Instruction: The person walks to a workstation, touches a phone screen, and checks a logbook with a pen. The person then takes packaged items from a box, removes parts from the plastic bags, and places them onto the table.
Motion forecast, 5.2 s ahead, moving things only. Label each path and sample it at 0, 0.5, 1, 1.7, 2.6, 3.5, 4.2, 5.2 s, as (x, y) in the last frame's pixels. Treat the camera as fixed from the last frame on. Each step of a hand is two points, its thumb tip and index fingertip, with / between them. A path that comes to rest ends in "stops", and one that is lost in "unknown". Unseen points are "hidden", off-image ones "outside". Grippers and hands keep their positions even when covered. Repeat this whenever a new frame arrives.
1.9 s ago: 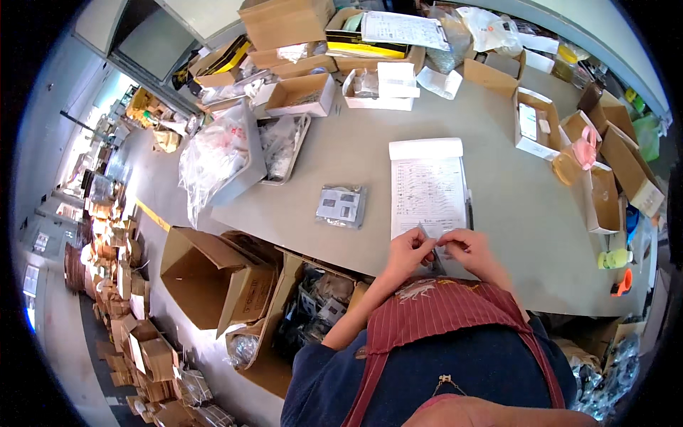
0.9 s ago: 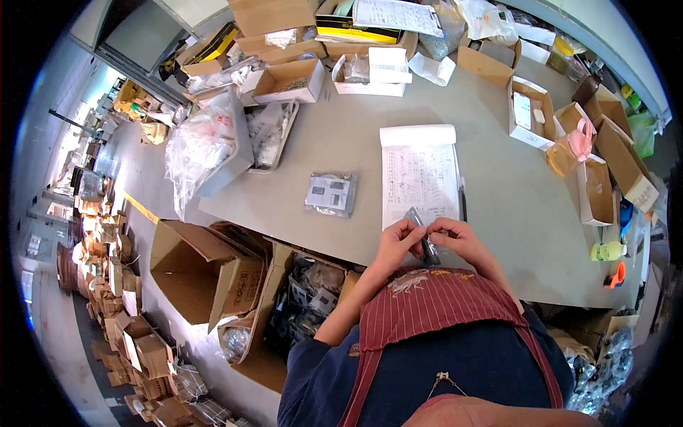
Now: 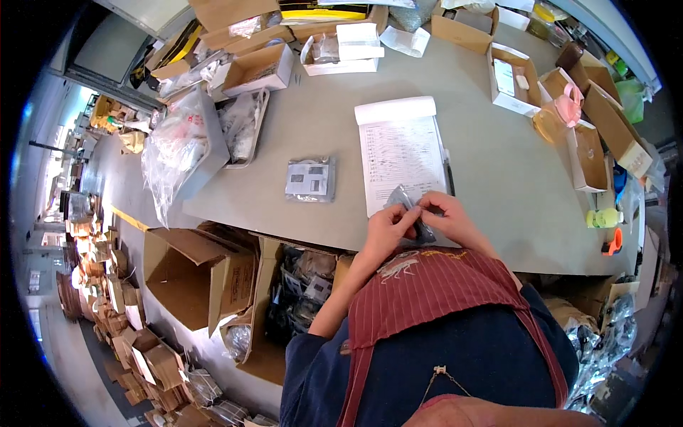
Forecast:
left hand: (415, 212)/(411, 223) (409, 217)/(407, 223) (409, 215)/(405, 219) (410, 220)/(410, 223) (417, 218)/(420, 223) (419, 208)/(421, 214) (417, 200)/(415, 204) (401, 190)/(405, 196)
right hand: (421, 214)/(420, 212) (427, 214)/(431, 208) (436, 201)/(437, 197) (427, 217)/(417, 205) (430, 218)/(414, 201) (433, 202)/(415, 188) (435, 216)/(408, 179) (430, 207)/(405, 176)

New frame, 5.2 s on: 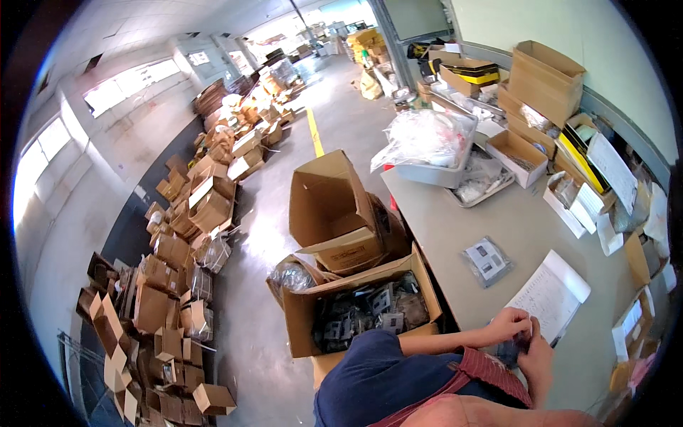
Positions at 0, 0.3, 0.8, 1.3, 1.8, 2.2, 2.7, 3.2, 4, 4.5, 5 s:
left hand: (527, 325)/(523, 331) (520, 328)/(522, 320) (516, 327)/(517, 321) (512, 329)/(510, 325) (516, 333)/(515, 329) (516, 332)/(515, 328) (513, 321)/(512, 317) (509, 313)/(507, 309) (508, 311)/(504, 307) (506, 310)/(503, 307) (489, 307)/(489, 305)
right hand: (525, 352)/(536, 319) (524, 346)/(529, 319) (528, 338)/(530, 332) (529, 339)/(531, 336) (524, 338)/(527, 334) (523, 339)/(525, 335) (525, 341)/(529, 337) (531, 341)/(534, 339) (533, 341)/(536, 340) (532, 344)/(537, 344) (538, 338)/(539, 339)

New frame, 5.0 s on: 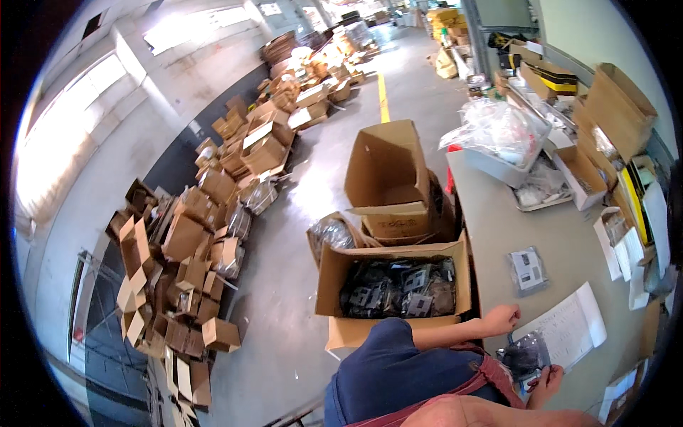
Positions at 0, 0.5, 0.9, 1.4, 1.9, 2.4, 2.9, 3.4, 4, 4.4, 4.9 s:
grey switch plate in a clear plastic bag: (525, 355) (521, 352) (524, 350) (525, 348) (520, 349) (523, 350) (549, 341) (557, 339) stops
left hand: (515, 319)/(516, 317) (504, 340)/(514, 327) stops
right hand: (546, 368)/(546, 369) (540, 346)/(538, 350) (542, 348)/(541, 348) (531, 357)/(532, 352) (523, 355)/(525, 348) (527, 359)/(531, 352) (553, 357)/(547, 367) (551, 358)/(546, 362) (547, 360)/(545, 361) stops

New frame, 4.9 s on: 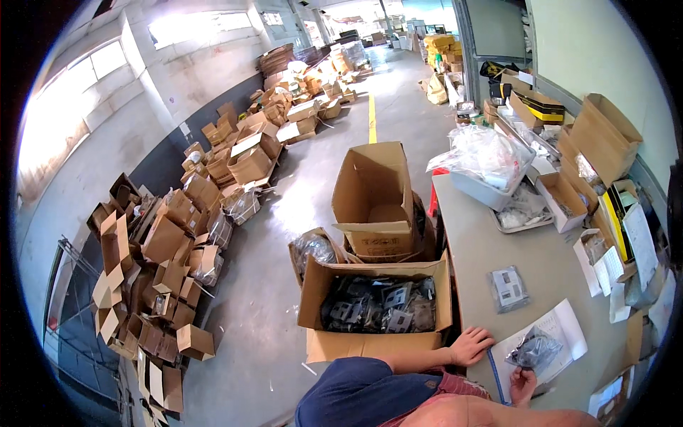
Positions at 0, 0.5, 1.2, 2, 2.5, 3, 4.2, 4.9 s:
grey switch plate in a clear plastic bag: (535, 350) (532, 349) (534, 348) (546, 346) (538, 347) (523, 343) (514, 316) (513, 317)
right hand: (526, 372)/(523, 371) (526, 370)/(523, 368) (529, 365)/(527, 354) (543, 363)/(528, 351) (529, 364)/(525, 354) (510, 373)/(525, 347) (497, 347)/(509, 322) (513, 349)/(535, 340)

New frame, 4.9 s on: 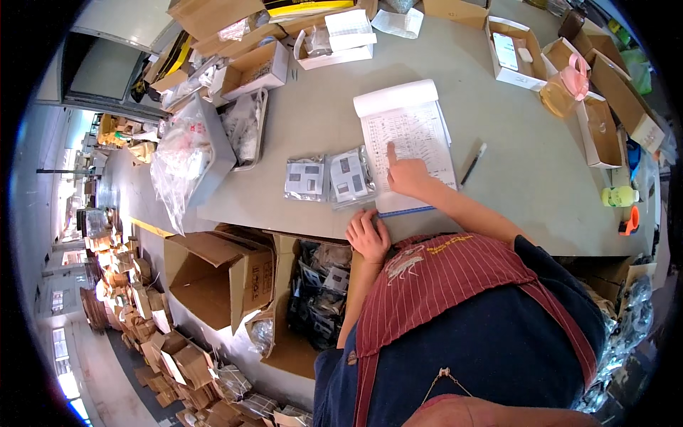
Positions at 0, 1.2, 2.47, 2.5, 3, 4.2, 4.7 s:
left hand: (379, 220)/(373, 210) (378, 227)/(373, 217) (377, 372)/(374, 370) (375, 373)/(373, 371) (371, 390)/(370, 389) (418, 419)/(421, 419) (357, 406)/(360, 404)
right hand: (393, 174)/(393, 144) (486, 238)/(474, 219) (479, 227)/(471, 210) (480, 226)/(472, 208) (483, 224)/(474, 207) (315, 355)/(300, 330) (328, 330)/(311, 308)

